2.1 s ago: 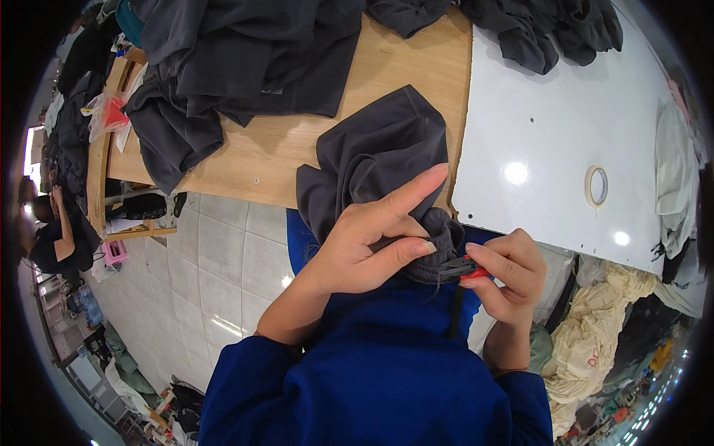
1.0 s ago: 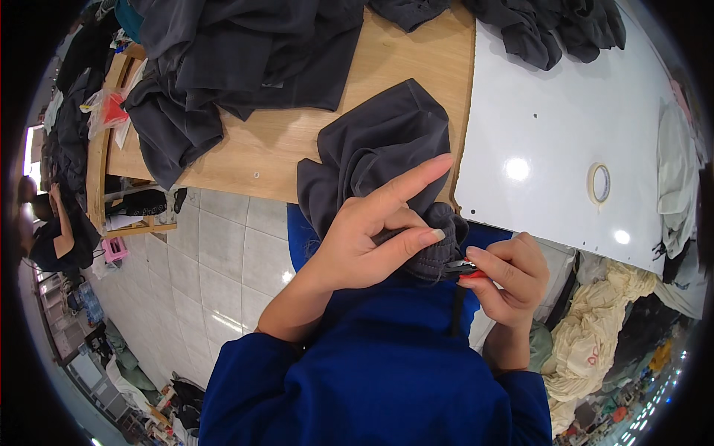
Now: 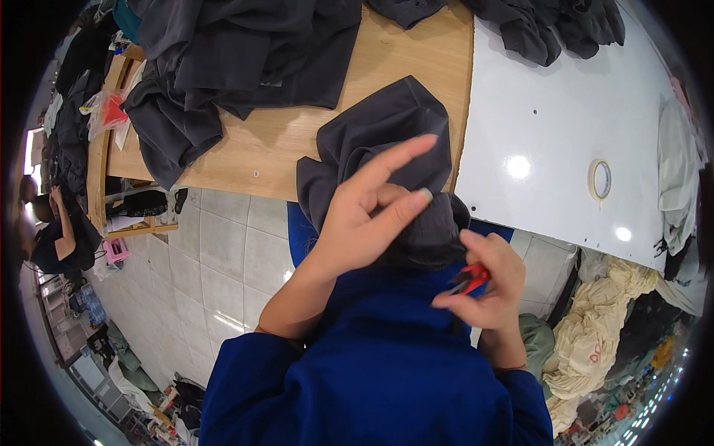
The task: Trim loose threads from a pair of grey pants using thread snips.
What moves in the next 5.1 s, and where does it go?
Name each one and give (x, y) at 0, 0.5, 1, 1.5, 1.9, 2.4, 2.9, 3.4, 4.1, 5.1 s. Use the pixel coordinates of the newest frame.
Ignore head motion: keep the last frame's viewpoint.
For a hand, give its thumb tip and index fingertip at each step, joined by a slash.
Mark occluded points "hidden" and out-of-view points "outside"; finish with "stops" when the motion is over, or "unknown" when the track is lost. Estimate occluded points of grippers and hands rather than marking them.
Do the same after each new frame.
grey shorts with elastic waistband: (393, 173) (395, 183) (391, 181) (389, 174) (378, 169) (382, 171) (376, 167) (379, 170) (372, 163) (362, 156)
red-handled thread snips: (470, 280) (487, 252) (484, 234) (471, 217) (457, 194) (523, 197) (429, 196) (555, 202) (456, 198) (594, 211)
left hand: (423, 202)/(422, 141) (397, 168)/(397, 132) (373, 149)/(382, 136) (353, 144)/(362, 123) (355, 144)/(354, 109) (357, 145)/(348, 112) (348, 145)/(344, 119) (335, 138)/(335, 115) (360, 209)/(354, 175) (298, 174)/(262, 139)
right hand: (436, 289)/(462, 235) (446, 248)/(466, 210) (451, 232)/(471, 194) (443, 197)/(443, 194) (434, 185)/(427, 182) (511, 183)/(503, 170) (413, 192)/(415, 191) (549, 192)/(551, 179) (460, 198)/(458, 185) (590, 192)/(587, 174)

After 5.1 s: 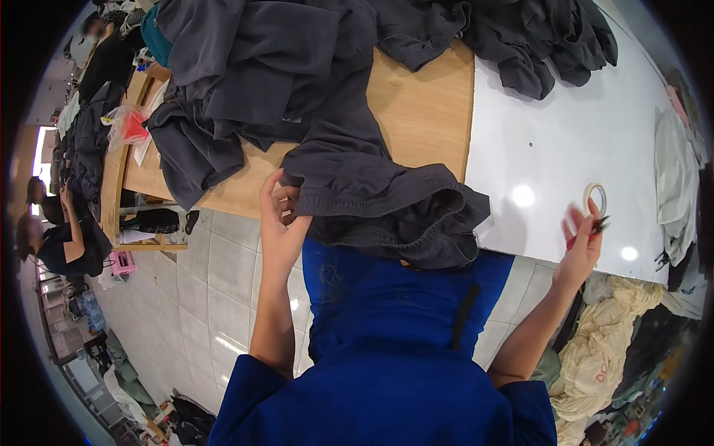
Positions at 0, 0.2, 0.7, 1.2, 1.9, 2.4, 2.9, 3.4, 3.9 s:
red-handled thread snips: (588, 232) (513, 228) (556, 222) (497, 231) (482, 254) (481, 252) (485, 246) (555, 238) (450, 243)
left hand: (315, 205)/(283, 170) (317, 210)/(281, 175) (309, 243)/(293, 228) (439, 229)/(424, 218) (447, 231)/(440, 227) (448, 235)/(451, 230) (445, 229)/(447, 231) (356, 251)/(373, 264) (383, 229)/(388, 224)
right hand: (583, 214)/(581, 198) (495, 219)/(504, 201) (544, 210)/(552, 203) (494, 239)/(489, 220) (468, 248)/(475, 229) (467, 244)/(474, 227) (469, 241)/(477, 226) (554, 222)/(564, 202) (437, 260)/(444, 217)

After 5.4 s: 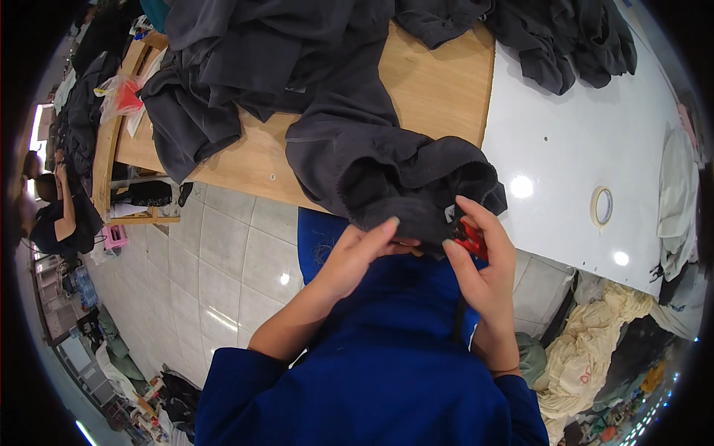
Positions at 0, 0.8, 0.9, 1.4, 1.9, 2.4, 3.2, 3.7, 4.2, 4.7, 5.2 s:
grey shorts with elastic waistband: (382, 173) (382, 171) (382, 172) (383, 174) (388, 172) (391, 169) (393, 174) (394, 176) (393, 177) (392, 181) (390, 184)
red-handled thread snips: (469, 240) (493, 237) (482, 246) (456, 259) (472, 243) (454, 270) (449, 297) (457, 265) (453, 266) (452, 268) (479, 231)
left hand: (392, 226)/(407, 214) (331, 193)/(334, 189) (322, 186)/(334, 181) (376, 247)/(380, 263) (403, 235)/(409, 218) (404, 245)/(409, 217) (414, 245)/(417, 212) (414, 246)/(415, 208) (412, 252)/(415, 217) unknown
right hand: (449, 246)/(461, 206) (473, 234)/(478, 211) (458, 239)/(462, 220) (434, 249)/(443, 245) (453, 257)/(461, 228) (449, 275)/(460, 248) (425, 288)/(436, 270) (445, 273)/(455, 245) (436, 275)/(445, 248) (436, 276)/(443, 253) (463, 237)/(472, 213)

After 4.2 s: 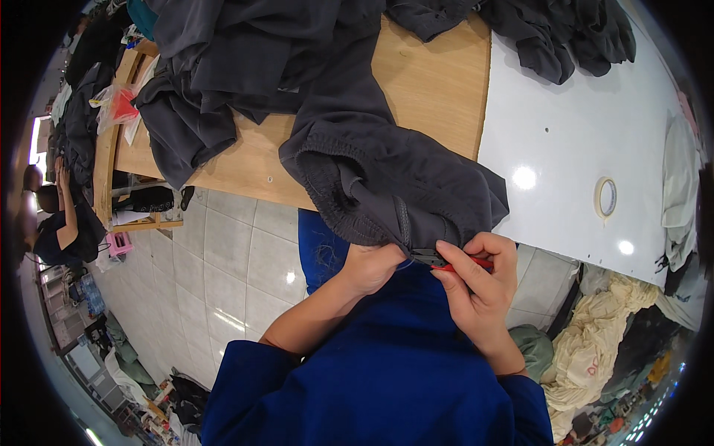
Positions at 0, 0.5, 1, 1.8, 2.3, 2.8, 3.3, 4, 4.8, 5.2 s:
grey shorts with elastic waistband: (388, 175) (387, 179) (386, 183) (365, 181) (386, 176) (392, 179) (391, 187) (393, 190) (391, 190) (381, 194)
red-handled thread snips: (452, 264) (452, 266) (478, 227) (408, 239) (441, 245) (501, 216) (445, 254) (453, 241) (496, 221) (484, 225)
right hand: (435, 274)/(443, 247) (435, 274)/(441, 252) (462, 233)/(470, 208) (392, 247)/(392, 225) (412, 232)/(413, 221) (476, 211)/(498, 184) (404, 250)/(412, 221) (418, 236)/(419, 228) (478, 213)/(460, 220) (450, 249)/(465, 237)

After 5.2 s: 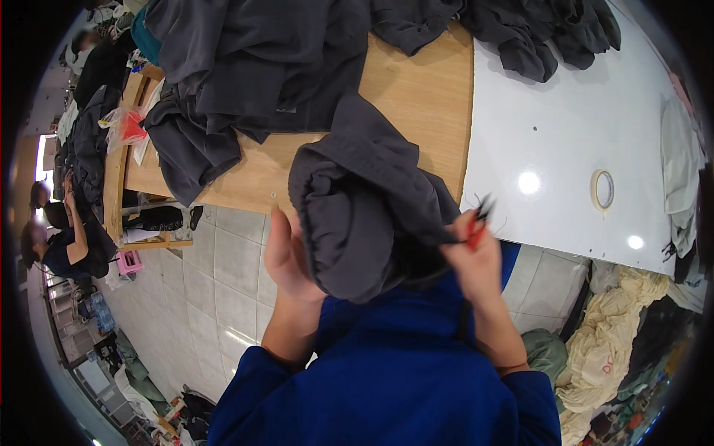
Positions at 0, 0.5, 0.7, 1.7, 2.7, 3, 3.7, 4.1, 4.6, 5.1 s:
grey shorts with elastic waistband: (374, 201) (390, 200) (398, 195) (428, 184) (439, 183) (437, 176) (434, 172) (437, 176) (419, 153) (421, 154)
red-handled thread snips: (477, 226) (527, 197) (539, 193) (579, 176) (590, 216) (577, 210) (510, 216) (505, 209) (537, 215) (478, 222)
left hand: (264, 212)/(327, 176) (275, 188)/(313, 169) (268, 203)/(334, 160) (258, 203)/(299, 140) (326, 190)/(346, 149) (337, 169)/(343, 149) (451, 240)/(450, 198) (439, 222)/(441, 214) (339, 135)/(329, 112) (350, 196)/(346, 185)
right hand: (446, 251)/(459, 239) (516, 225)/(520, 218) (520, 214)/(526, 212) (579, 189)/(573, 179) (563, 201)/(580, 169) (569, 198)/(570, 181) (490, 212)/(488, 208) (487, 205)/(480, 196) (525, 205)/(512, 191) (459, 225)/(453, 215)

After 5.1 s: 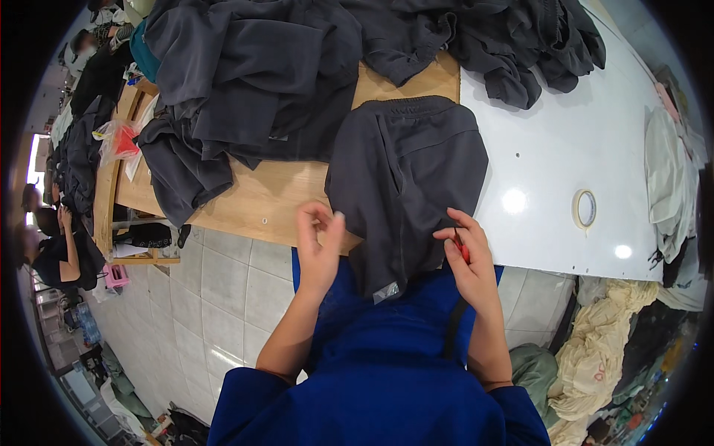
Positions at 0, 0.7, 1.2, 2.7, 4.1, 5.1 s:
red-handled thread snips: (461, 248) (465, 256) (427, 268) (516, 244) (460, 268) (457, 275)
left hand: (339, 224)/(335, 214) (342, 187)/(349, 162) (329, 201)/(326, 162) (387, 232)/(410, 227) (408, 241)/(417, 235) (411, 252)/(410, 241)
right hand: (442, 250)/(437, 242) (446, 252)/(432, 243) (412, 267)/(401, 242) (503, 235)/(508, 216) (444, 274)/(461, 250) (444, 276)/(460, 257)

